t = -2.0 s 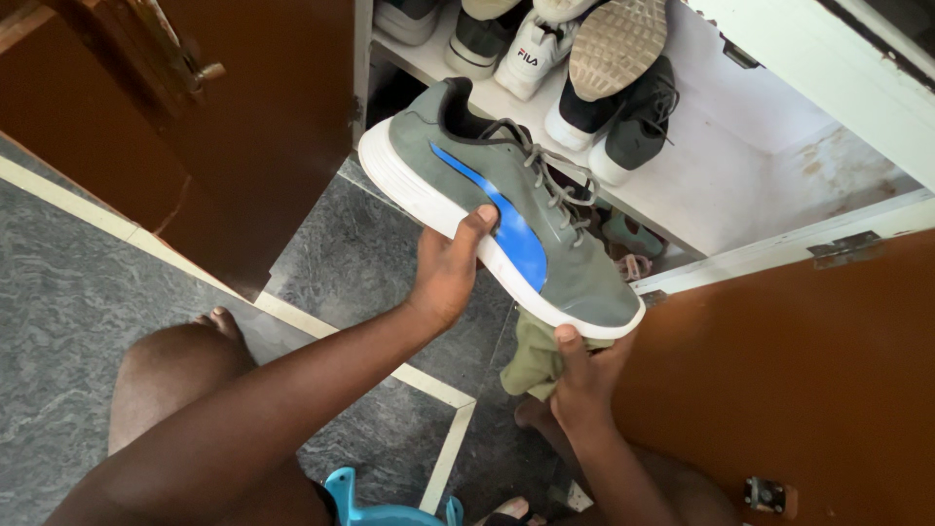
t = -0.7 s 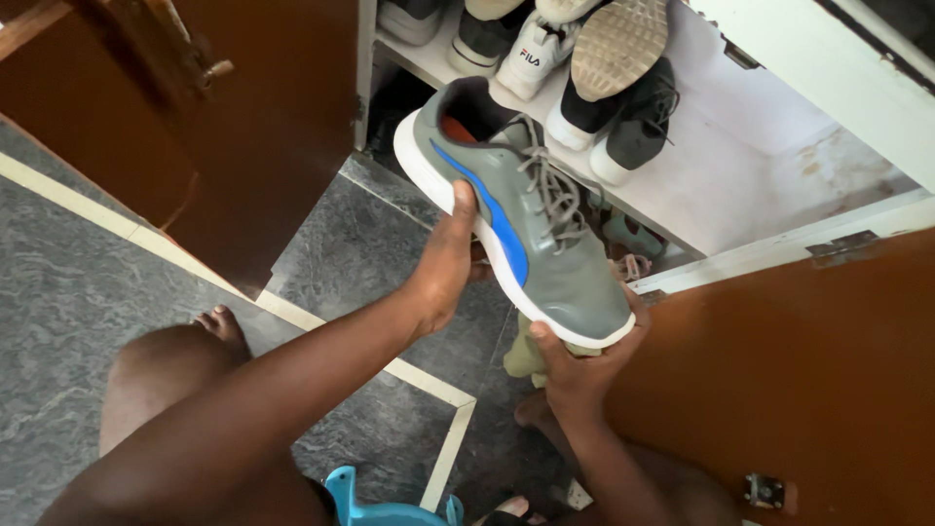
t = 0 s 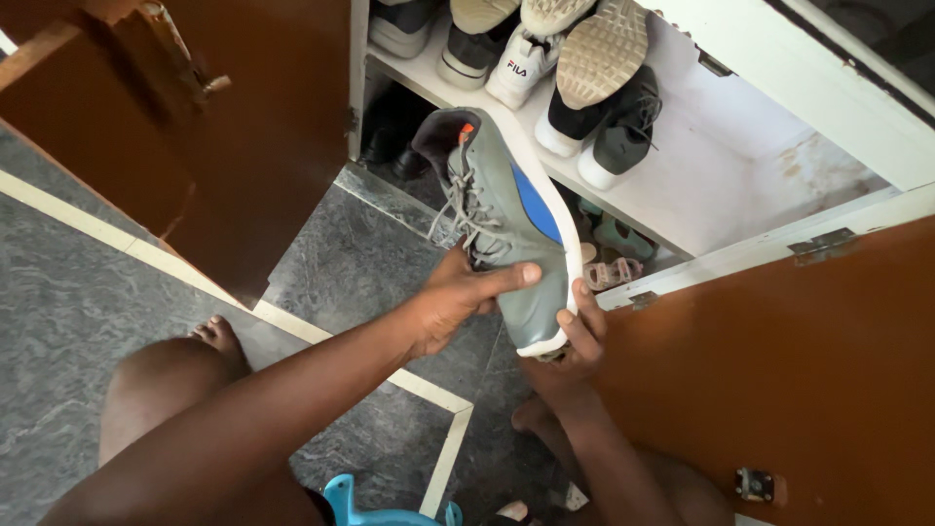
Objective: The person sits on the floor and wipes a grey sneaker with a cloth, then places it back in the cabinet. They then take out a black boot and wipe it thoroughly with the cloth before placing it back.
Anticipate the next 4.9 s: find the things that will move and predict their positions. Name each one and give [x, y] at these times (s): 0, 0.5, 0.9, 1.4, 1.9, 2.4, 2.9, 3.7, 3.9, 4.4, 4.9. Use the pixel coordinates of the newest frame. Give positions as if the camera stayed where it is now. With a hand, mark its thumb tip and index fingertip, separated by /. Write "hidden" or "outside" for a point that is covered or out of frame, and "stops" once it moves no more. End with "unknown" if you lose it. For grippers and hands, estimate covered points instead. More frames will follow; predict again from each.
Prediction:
grey sneaker with blue stripe and white sole: [511, 219] [507, 193] [529, 179] [593, 208] [719, 182] [661, 100] [665, 115] stops
olive green cloth: [549, 355] [545, 342] [525, 369] [531, 383] [633, 299] [617, 192] [611, 214] [528, 302] [531, 289] [535, 272] [550, 277]
left hand: [539, 272]/[529, 252] [536, 257]/[508, 206] [526, 263]/[533, 210] [545, 266]/[568, 237] [514, 243]/[530, 209] [496, 218]/[505, 209] [529, 224]/[534, 223] [534, 282]/[520, 263] [533, 278]/[523, 271] [537, 279]/[519, 247] [498, 232]/[472, 232]
right hand: [516, 322]/[559, 316] [508, 320]/[570, 306] [571, 328]/[556, 271] [579, 326]/[552, 299] [683, 245]/[680, 234] [653, 126]/[646, 138] [662, 165]/[636, 175] [540, 292]/[542, 277] [548, 284]/[558, 268] [571, 281]/[576, 261] [567, 285]/[562, 263]

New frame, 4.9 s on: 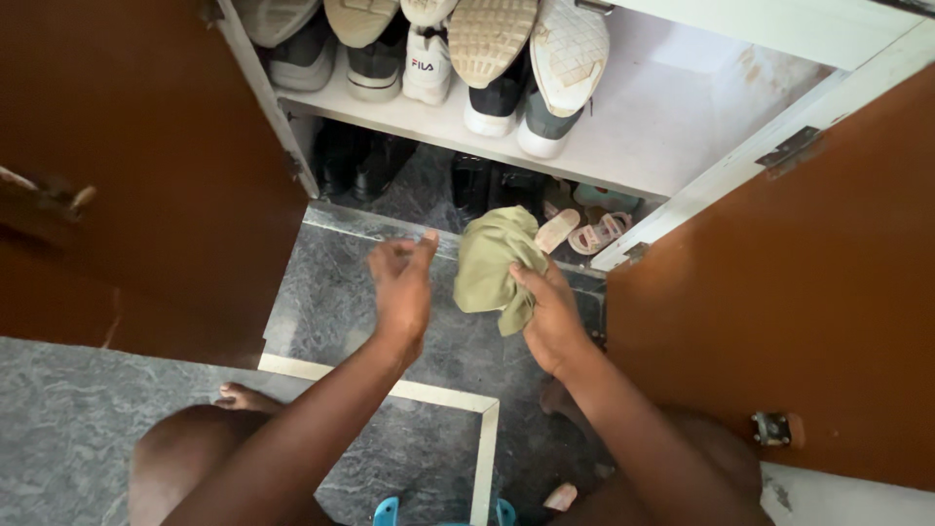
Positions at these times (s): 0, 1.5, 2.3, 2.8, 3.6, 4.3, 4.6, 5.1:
olive green cloth: [498, 266] [480, 270] [469, 274] [468, 269] [491, 283] [493, 282] [483, 300] [486, 280]
left hand: [431, 238]/[412, 244] [461, 252]/[463, 230] [465, 264]/[467, 247] [472, 267]/[465, 253] [458, 262]/[448, 252] [486, 274]/[490, 260] [472, 276]/[468, 271] [409, 233]/[392, 210]
right hand: [515, 269]/[509, 247] [527, 239]/[494, 246] [482, 275]/[483, 264] [481, 286]/[473, 276] [497, 270]/[491, 254] [512, 272]/[511, 258] [487, 281]/[477, 275] [511, 254]/[483, 255]

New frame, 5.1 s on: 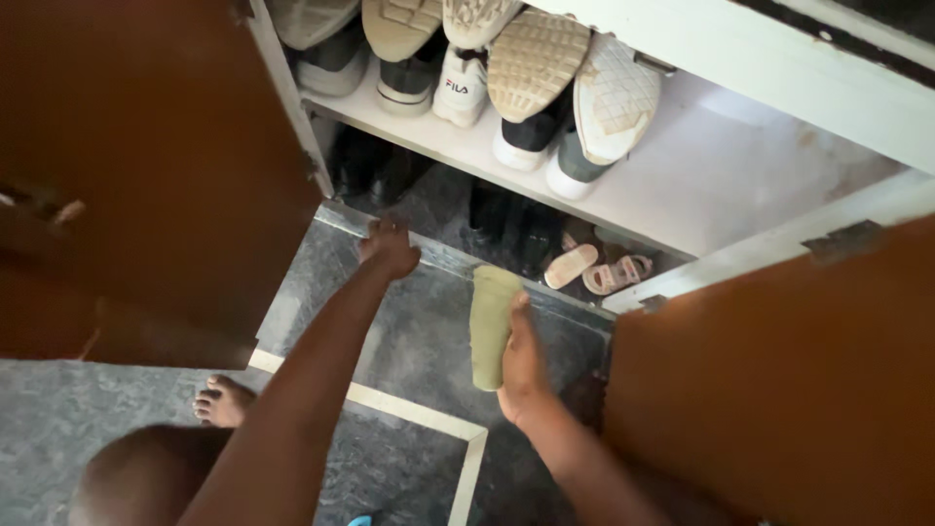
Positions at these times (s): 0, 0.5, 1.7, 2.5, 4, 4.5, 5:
olive green cloth: [492, 326] [447, 347] [426, 334] [525, 275] [431, 397] [414, 375] [490, 313]
black lace-up boot: [397, 175] [398, 179] [402, 217] [449, 265] [376, 403] [366, 405] [388, 365]
left hand: [416, 251]/[400, 225] [391, 204]/[387, 174] [357, 217]/[377, 214] [417, 280]/[424, 271] [453, 431]/[464, 416] [451, 438]/[457, 428] [460, 412]/[447, 434]
right hand: [522, 303]/[492, 295] [454, 346]/[454, 311] [430, 336]/[430, 306] [510, 282]/[540, 265] [422, 413]/[435, 373] [410, 413]/[421, 381] [483, 337]/[500, 311]

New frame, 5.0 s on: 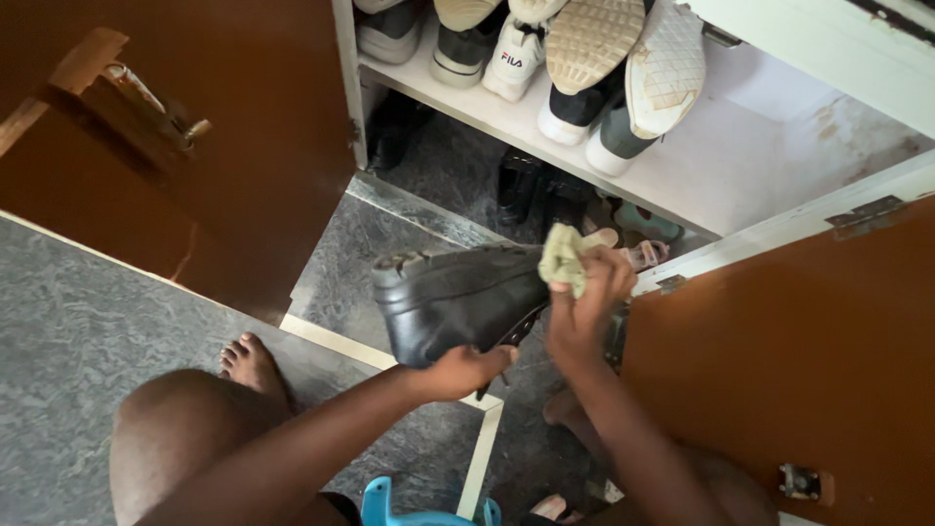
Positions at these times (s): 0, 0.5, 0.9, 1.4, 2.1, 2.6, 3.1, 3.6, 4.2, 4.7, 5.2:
olive green cloth: [562, 257] [578, 257] [570, 279] [538, 285] [549, 262] [450, 340] [500, 302] [528, 283] [485, 336] [530, 319] [547, 274]
black lace-up boot: [465, 297] [467, 284] [475, 288] [471, 289] [446, 288] [488, 291] [507, 237] [460, 226] [490, 269] [490, 277] [496, 308]
left hand: [511, 355]/[495, 375] [500, 350]/[476, 372] [434, 307]/[483, 308] [400, 257]/[498, 266] [489, 344]/[479, 355] [523, 368]/[535, 351] [522, 315]/[525, 303] [454, 255]/[458, 235] [474, 295]/[495, 278] [474, 273]/[497, 263] [454, 251]/[499, 281]
right hand: [554, 278]/[572, 257] [566, 276]/[585, 255] [564, 299]/[571, 291] [542, 304]/[540, 293] [549, 280]/[558, 261] [452, 365]/[448, 354] [506, 314]/[513, 295] [525, 304]/[532, 284] [483, 338]/[493, 335] [516, 329]/[540, 308] [542, 280]/[553, 262]

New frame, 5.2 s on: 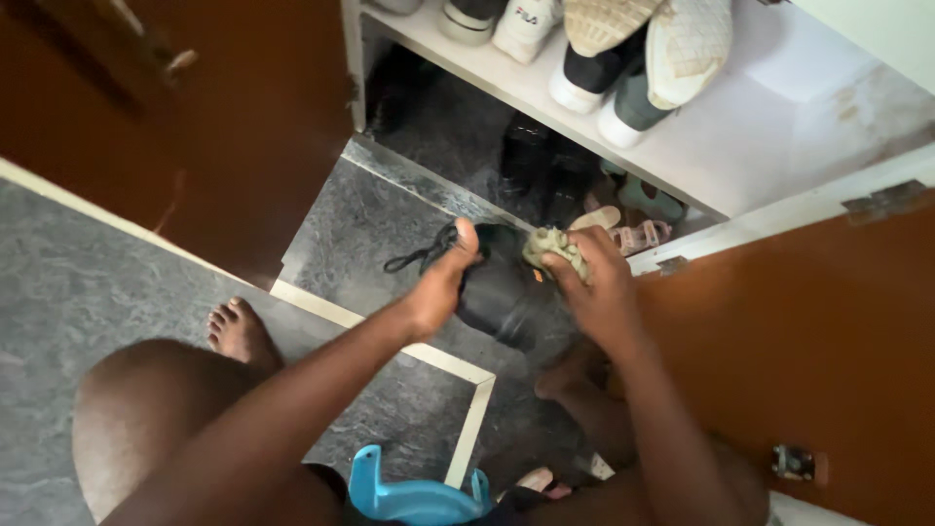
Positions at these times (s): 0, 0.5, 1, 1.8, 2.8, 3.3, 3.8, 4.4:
olive green cloth: [554, 251] [524, 322] [534, 346] [563, 247] hidden hidden [664, 251] [597, 216]
black lace-up boot: [497, 285] [491, 341] [496, 319] [526, 295] [582, 244] [538, 267] [522, 246] [528, 254]
left hand: [457, 223]/[500, 257] [473, 263]/[518, 320] [487, 280]/[518, 321] [501, 345]/[495, 338] [479, 346]/[479, 333] [463, 229]/[520, 252] [491, 286]/[516, 274] [469, 236]/[515, 247]
right hand: [548, 258]/[561, 239] [526, 335]/[527, 315] [539, 365]/[539, 356] [578, 264]/[573, 238] [628, 238]/[653, 202] [574, 266]/[614, 242] [678, 271]/[706, 243] [590, 248]/[605, 224]

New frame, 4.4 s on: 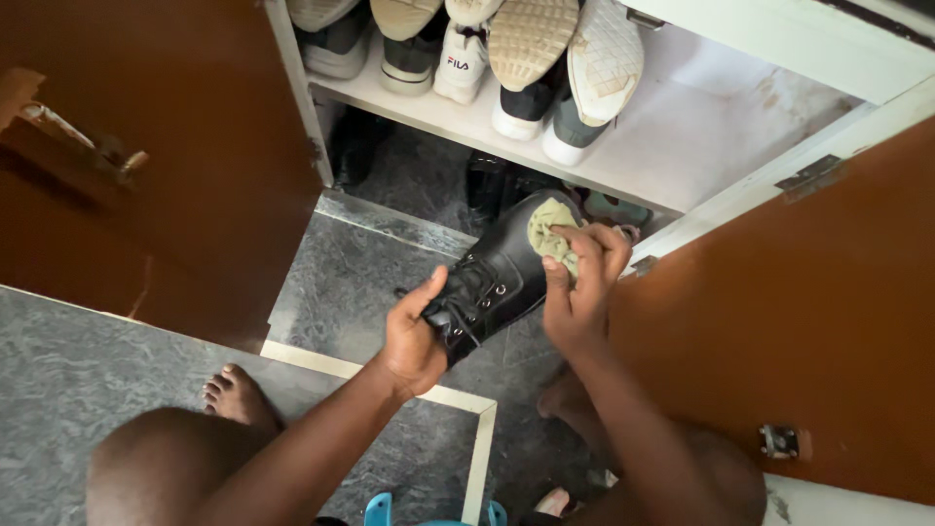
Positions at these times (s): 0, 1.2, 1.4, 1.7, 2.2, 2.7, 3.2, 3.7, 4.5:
olive green cloth: [554, 232] [541, 286] [563, 259] [553, 247] [558, 232] [501, 272] [575, 246] [494, 296] [457, 320]
black lace-up boot: [497, 278] [488, 273] [476, 289] [455, 290] [448, 301] [440, 312] [439, 292] [423, 331] [439, 253]
left hand: [438, 269]/[485, 272] [429, 312]/[462, 306] [470, 340]/[484, 347] [485, 353]/[470, 358] [489, 353]/[490, 294] [494, 370]/[474, 375] [479, 367]/[461, 357] [471, 405]/[482, 385] [368, 268]/[429, 255]
right hand: [553, 262]/[563, 238] [526, 304]/[553, 286] [552, 287]/[572, 264] [561, 278]/[559, 248] [570, 257]/[559, 236] [533, 289]/[510, 270] [577, 253]/[584, 233] [498, 314]/[479, 307] [443, 346]/[459, 315]

